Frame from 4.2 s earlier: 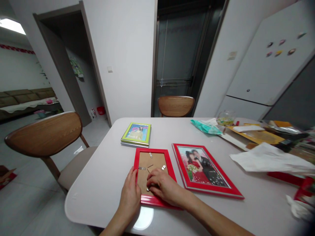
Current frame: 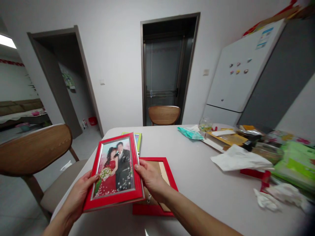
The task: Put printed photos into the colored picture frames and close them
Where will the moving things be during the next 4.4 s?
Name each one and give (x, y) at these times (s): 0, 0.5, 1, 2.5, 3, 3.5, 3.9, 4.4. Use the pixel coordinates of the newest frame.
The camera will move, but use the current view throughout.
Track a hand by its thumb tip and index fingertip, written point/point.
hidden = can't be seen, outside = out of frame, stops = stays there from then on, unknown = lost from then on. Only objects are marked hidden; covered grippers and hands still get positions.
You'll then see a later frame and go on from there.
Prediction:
red picture frame: (158, 182) (155, 185) (169, 186) (178, 186) (196, 171) (137, 179) (133, 185) (145, 184)
red frame with red-dress couple photo: (115, 170) (110, 183) (110, 181) (119, 184) (163, 183) (181, 182) (189, 176) (197, 175)
brown backing board with stand: (153, 184) (149, 184) (168, 183) (168, 183) (190, 166) (136, 176) (128, 183) (141, 181)
left hand: (104, 177)/(104, 170) (97, 185)/(98, 181) (112, 184)/(110, 173) (108, 187)/(103, 179) (154, 189)/(148, 173) (126, 177)/(124, 171) (117, 181)/(118, 178) (131, 183)/(128, 176)
right hand: (135, 165)/(130, 162) (159, 183)/(155, 178) (183, 178)/(178, 167) (192, 179)/(186, 168) (205, 163)/(202, 154) (159, 172)/(157, 160) (173, 189)/(169, 192) (158, 181)/(155, 174)

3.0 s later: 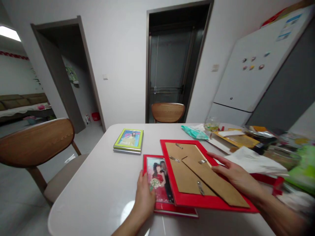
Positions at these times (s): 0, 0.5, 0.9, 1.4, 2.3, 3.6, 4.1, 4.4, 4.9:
red picture frame: (199, 172) (137, 177) (132, 183) (144, 182) (143, 183) (150, 176) (152, 182) stops
red frame with red-dress couple photo: (163, 184) (182, 183) (191, 178) (202, 177) stops
brown backing board with stand: (194, 168) (135, 174) (127, 181) (140, 179) (103, 178) hidden (100, 182) stops
purple wedding photo with cream backing sheet: hidden hidden hidden hidden (142, 180) hidden (137, 174) (145, 180) (133, 179)
left hand: (153, 188)/(147, 171) (125, 174)/(124, 168) (116, 178)/(117, 174) (129, 181)/(127, 173) (93, 179)/(90, 171) unknown
right hand: (210, 165)/(206, 155) (160, 171)/(157, 159) (173, 190)/(169, 192) (158, 180)/(155, 172) (159, 178)/(157, 164) (164, 172)/(167, 167) (159, 170)/(152, 163) (153, 173)/(149, 167) (141, 172)/(136, 165)

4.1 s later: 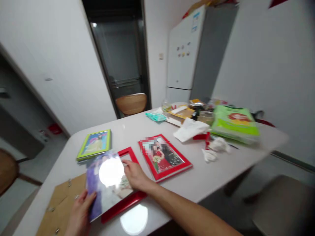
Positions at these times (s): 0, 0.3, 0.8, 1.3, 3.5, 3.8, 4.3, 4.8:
purple wedding photo with cream backing sheet: (108, 182) (111, 186) (91, 196) (90, 198) (95, 205) (97, 197) (102, 190) (92, 198)
left hand: (95, 191)/(96, 187) (103, 196)/(104, 191) (82, 206)/(82, 196) (82, 206)/(78, 192) (117, 196)/(120, 187) (102, 189)/(108, 185) (119, 206)/(112, 183) (113, 203)/(113, 186)
right hand: (124, 169)/(118, 164) (117, 176)/(114, 170) (103, 181)/(99, 175) (121, 175)/(119, 166) (120, 167)/(112, 176) (126, 163)/(125, 160) (126, 164)/(124, 161) (122, 169)/(130, 162)

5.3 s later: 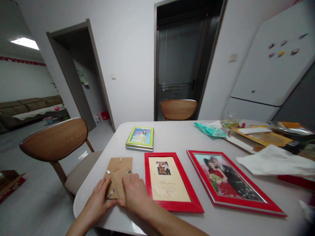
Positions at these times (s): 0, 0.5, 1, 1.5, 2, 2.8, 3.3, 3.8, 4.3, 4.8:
red picture frame: (168, 180) (168, 180) (166, 178) (161, 175) (163, 176) (163, 176) (163, 176) (162, 177) (163, 177) (191, 171)
brown backing board with stand: (118, 178) (141, 174) (165, 174) (161, 174) (162, 174) (162, 174) (162, 174) (161, 175) (161, 175) (190, 165)
left hand: (112, 198)/(109, 179) (138, 196)/(133, 175) (159, 193)/(159, 183) (162, 203)/(159, 197) (161, 208)/(158, 198) (160, 206)/(159, 198) (160, 208)/(159, 195) (157, 207)/(158, 195) (160, 207)/(157, 199) (191, 199)/(183, 191)
right hand: (120, 199)/(124, 180) (156, 187)/(150, 176) (179, 191)/(174, 181) (167, 204)/(161, 194) (174, 173)/(171, 168) (174, 170)/(171, 171) (150, 169)/(150, 173) (156, 156)/(157, 158) (167, 150)/(166, 152) unknown

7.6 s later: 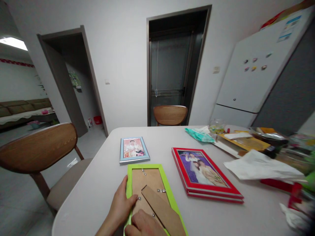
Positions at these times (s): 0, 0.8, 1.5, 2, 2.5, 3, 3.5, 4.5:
lime green picture frame: (152, 200) (151, 199) (150, 198) (148, 198) (150, 195) (149, 193) (149, 193) (154, 192)
brown backing board with stand: (151, 197) (149, 196) (147, 196) (146, 195) (149, 192) (147, 191) (148, 191) (103, 199)
left hand: (134, 193)/(127, 174) (131, 199)/(130, 182) (129, 199)/(128, 181) (130, 198)/(129, 181) (132, 194)/(132, 177) (133, 193)/(132, 175) (133, 192)/(132, 176) (101, 190)/(97, 177)

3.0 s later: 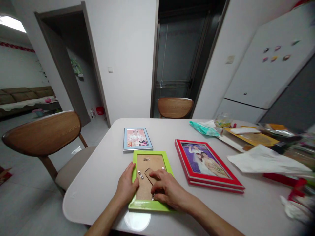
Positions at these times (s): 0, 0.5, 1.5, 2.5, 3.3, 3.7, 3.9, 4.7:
brown backing board with stand: (152, 177) (153, 177) (109, 182) (105, 183) stops
blue portrait photo with cream backing sheet: hidden hidden (157, 176) (130, 179) (130, 174) (142, 171) (163, 178) (158, 176)
left hand: (136, 178)/(136, 163) (137, 178)/(136, 164) (107, 174)/(102, 163) (114, 177)/(111, 164) (136, 203)/(141, 175) (135, 174)/(130, 161) (140, 182)/(137, 168) (148, 201)/(147, 183)
right hand: (156, 198)/(152, 195) (158, 186)/(152, 176) (172, 171)/(171, 157) (171, 175)/(168, 166) (140, 167)/(142, 151) (155, 165)/(152, 161) (169, 167)/(165, 156) (169, 164)/(167, 157)

